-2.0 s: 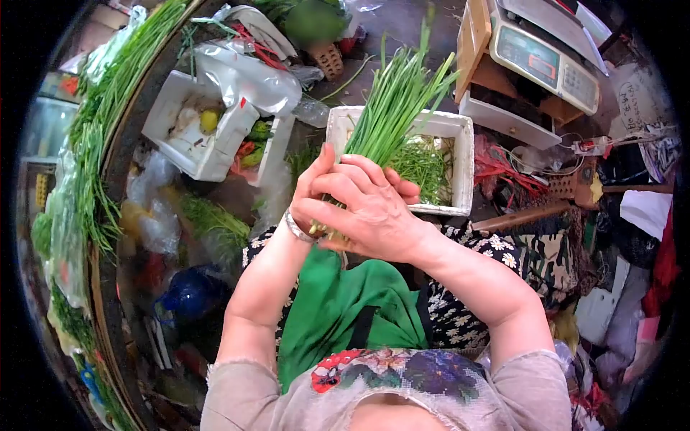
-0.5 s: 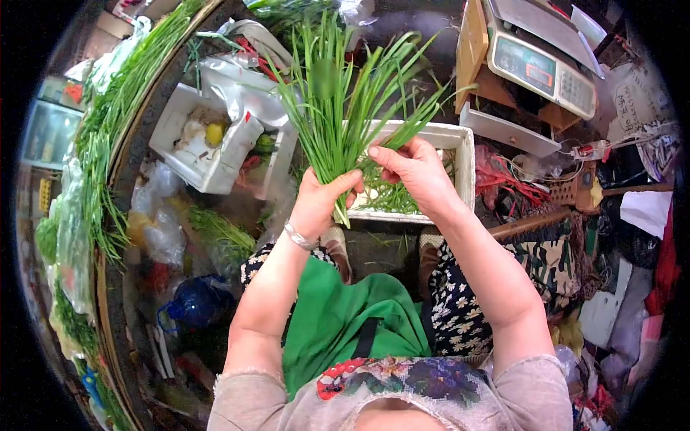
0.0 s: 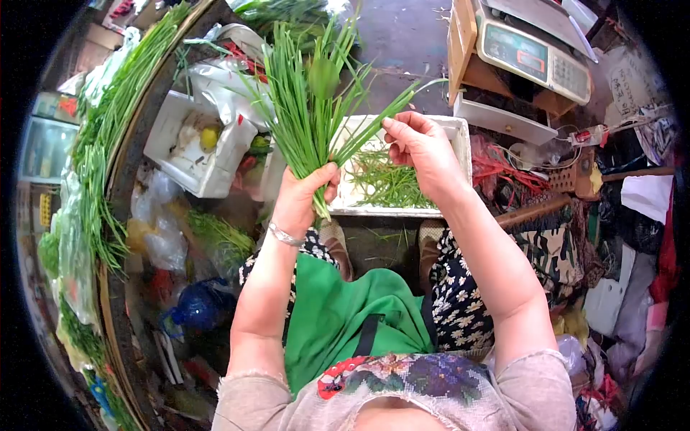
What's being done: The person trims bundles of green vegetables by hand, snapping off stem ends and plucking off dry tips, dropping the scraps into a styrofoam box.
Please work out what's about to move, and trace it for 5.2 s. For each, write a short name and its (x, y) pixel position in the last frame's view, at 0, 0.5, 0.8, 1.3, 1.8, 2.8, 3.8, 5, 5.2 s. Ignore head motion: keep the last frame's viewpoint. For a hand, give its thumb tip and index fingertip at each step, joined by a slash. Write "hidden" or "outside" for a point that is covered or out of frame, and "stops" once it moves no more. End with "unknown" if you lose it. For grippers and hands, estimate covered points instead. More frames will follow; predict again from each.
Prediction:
bunch of green garlic chives: (309, 127) (302, 125) (298, 127) (297, 129) (295, 134) (322, 129) (320, 128) (325, 131) (327, 134)
left hand: (334, 166)/(331, 159) (323, 164)/(321, 155) (318, 164)/(319, 155) (317, 167)/(317, 157) (321, 168)/(319, 162) (342, 161)/(342, 161) (343, 159)/(340, 157) (350, 168)/(344, 164) (352, 168)/(345, 166)
right hand: (388, 121)/(389, 127) (396, 118)/(394, 126) (409, 113)/(399, 103) (407, 118)/(402, 111) (418, 111)/(416, 109) (388, 136)/(388, 134) (379, 128)/(383, 132) (386, 130)/(384, 123) (395, 128)/(391, 114)

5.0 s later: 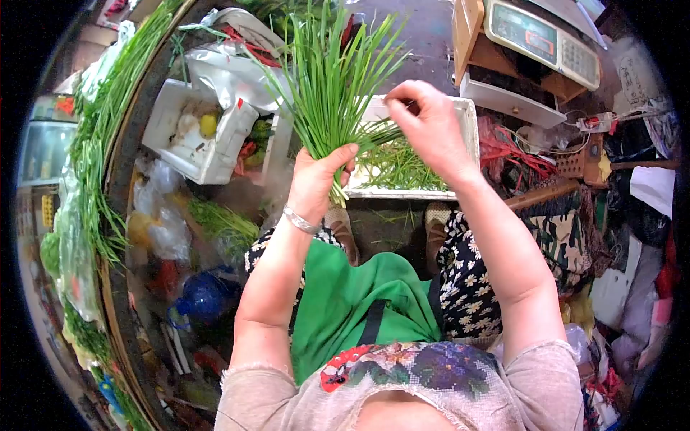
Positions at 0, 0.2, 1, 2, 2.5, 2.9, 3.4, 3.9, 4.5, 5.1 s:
bunch of green garlic chives: (328, 110) (330, 112) (320, 111) (338, 110) (341, 109) (317, 107) (317, 110) (329, 111) (338, 118) (340, 117)
left hand: (355, 147)/(348, 144) (357, 147)/(349, 146) (345, 138)/(342, 139) (357, 149)/(352, 148) (360, 149)/(354, 148) (337, 144)/(331, 142) (336, 145)/(332, 147) (343, 158)/(336, 150) (351, 162)/(346, 156) (352, 163)/(346, 157)
right hand: (392, 107)/(390, 101) (401, 105)/(397, 91) (377, 119)/(380, 112) (382, 113)/(385, 111) (386, 108)/(390, 108) (430, 83)/(430, 76) (430, 89)/(422, 79) (425, 83)/(424, 78) (438, 70)/(429, 54) (431, 77)/(432, 73)

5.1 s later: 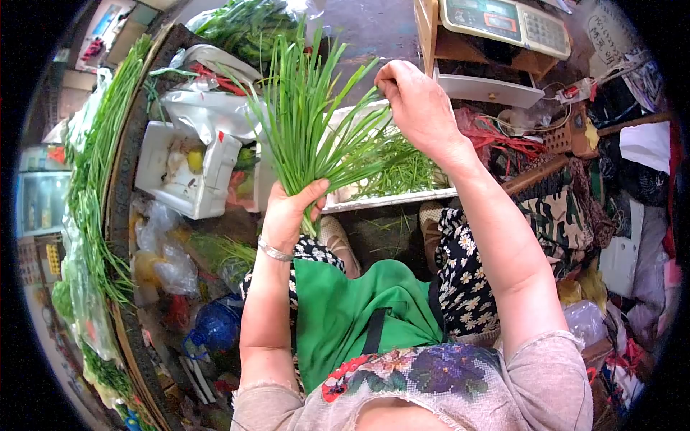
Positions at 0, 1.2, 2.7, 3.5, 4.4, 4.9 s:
bunch of green garlic chives: (305, 140) (292, 141) (298, 135) (321, 144) (307, 142) (311, 138)
left hand: (325, 182)/(319, 177) (314, 172)/(308, 169) (320, 165)/(316, 165) (345, 183)/(335, 172) (332, 174)/(326, 167) (342, 177)/(333, 158)
right hand: (386, 83)/(387, 79) (396, 78)/(395, 67) (356, 117)/(349, 103) (343, 131)/(333, 118) (351, 125)/(353, 121) (326, 169)/(328, 156)

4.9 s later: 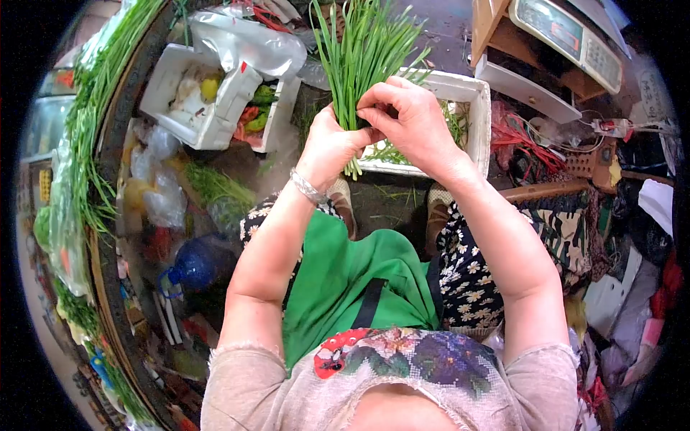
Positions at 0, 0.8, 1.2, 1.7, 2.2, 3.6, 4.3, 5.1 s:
bunch of green garlic chives: (358, 80) (343, 70) (357, 68) (340, 65) (347, 69) (341, 76) (359, 78) (362, 81)
left hand: (380, 130)/(375, 109) (358, 102)/(356, 107) (370, 116)/(365, 114) (352, 100)/(353, 103) (357, 109)/(351, 106) (349, 110)/(343, 111) (365, 114)/(361, 117) (364, 118)/(359, 117)
right hand: (366, 117)/(372, 104) (420, 77)/(422, 68) (384, 101)/(384, 76) (390, 98)/(390, 81) (393, 92)/(388, 73) (421, 64)/(420, 49) (408, 76)/(412, 67) (437, 51)/(437, 43)

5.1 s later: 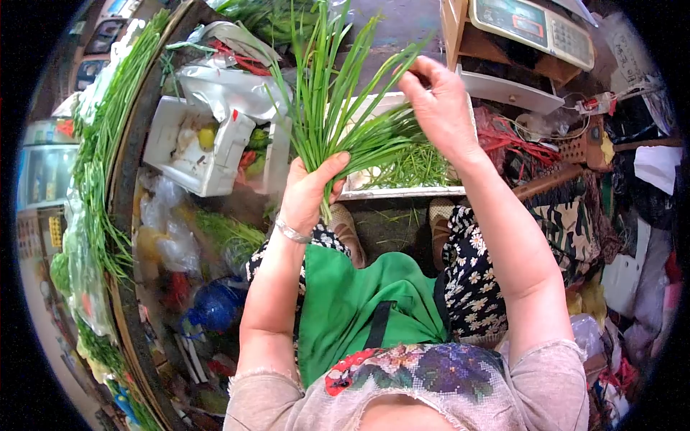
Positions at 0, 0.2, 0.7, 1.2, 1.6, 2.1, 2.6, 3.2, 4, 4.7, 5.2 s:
bunch of green garlic chives: (334, 122) (328, 119) (327, 120) (330, 121) (335, 124) (334, 124) (311, 120) (316, 121) (329, 120) (329, 118) (333, 121)
left hand: (343, 155)/(339, 155) (334, 153)/(329, 152) (341, 153)/(337, 154) (341, 157)/(336, 156) (345, 162)/(339, 161) (343, 158)/(340, 158) (318, 152)/(312, 152) (324, 156)/(318, 154) (346, 152)/(342, 153) (344, 149)/(338, 148) (353, 157)/(346, 159)
right hand: (396, 79)/(396, 71) (408, 71)/(412, 56) (375, 104)/(373, 100) (397, 81)/(394, 73) (397, 95)/(388, 87) (393, 86)/(396, 85) (435, 60)/(429, 53) (406, 82)/(402, 78) (365, 110)/(368, 102) (384, 110)/(388, 104) (368, 114)/(360, 105)

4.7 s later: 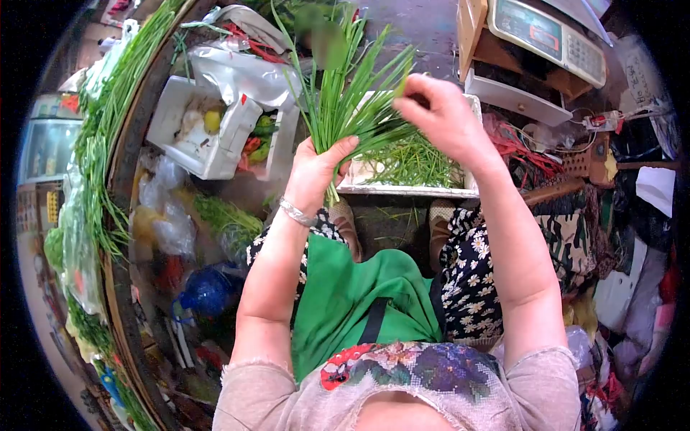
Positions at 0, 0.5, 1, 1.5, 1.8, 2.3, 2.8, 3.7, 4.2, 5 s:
bunch of green garlic chives: (343, 108) (347, 112) (342, 113) (339, 113) (348, 113) (339, 120) (336, 121) (353, 116) (344, 117) (345, 117)
left hand: (356, 140)/(349, 139) (364, 149)/(356, 151) (345, 129)/(354, 141) (351, 138)/(354, 142) (364, 140)/(366, 139) (348, 130)/(352, 134) (345, 132)/(342, 130) (360, 134)/(367, 140) (359, 137)/(359, 135) (354, 140)/(352, 137)
right hand: (400, 105)/(403, 100) (384, 107)/(377, 98) (373, 124)/(377, 118) (372, 117)/(376, 113) (364, 127)/(370, 125) (369, 118)/(367, 115) (399, 101)/(397, 98) (373, 120)/(373, 121) (378, 108)/(382, 112) (439, 60)/(436, 56)

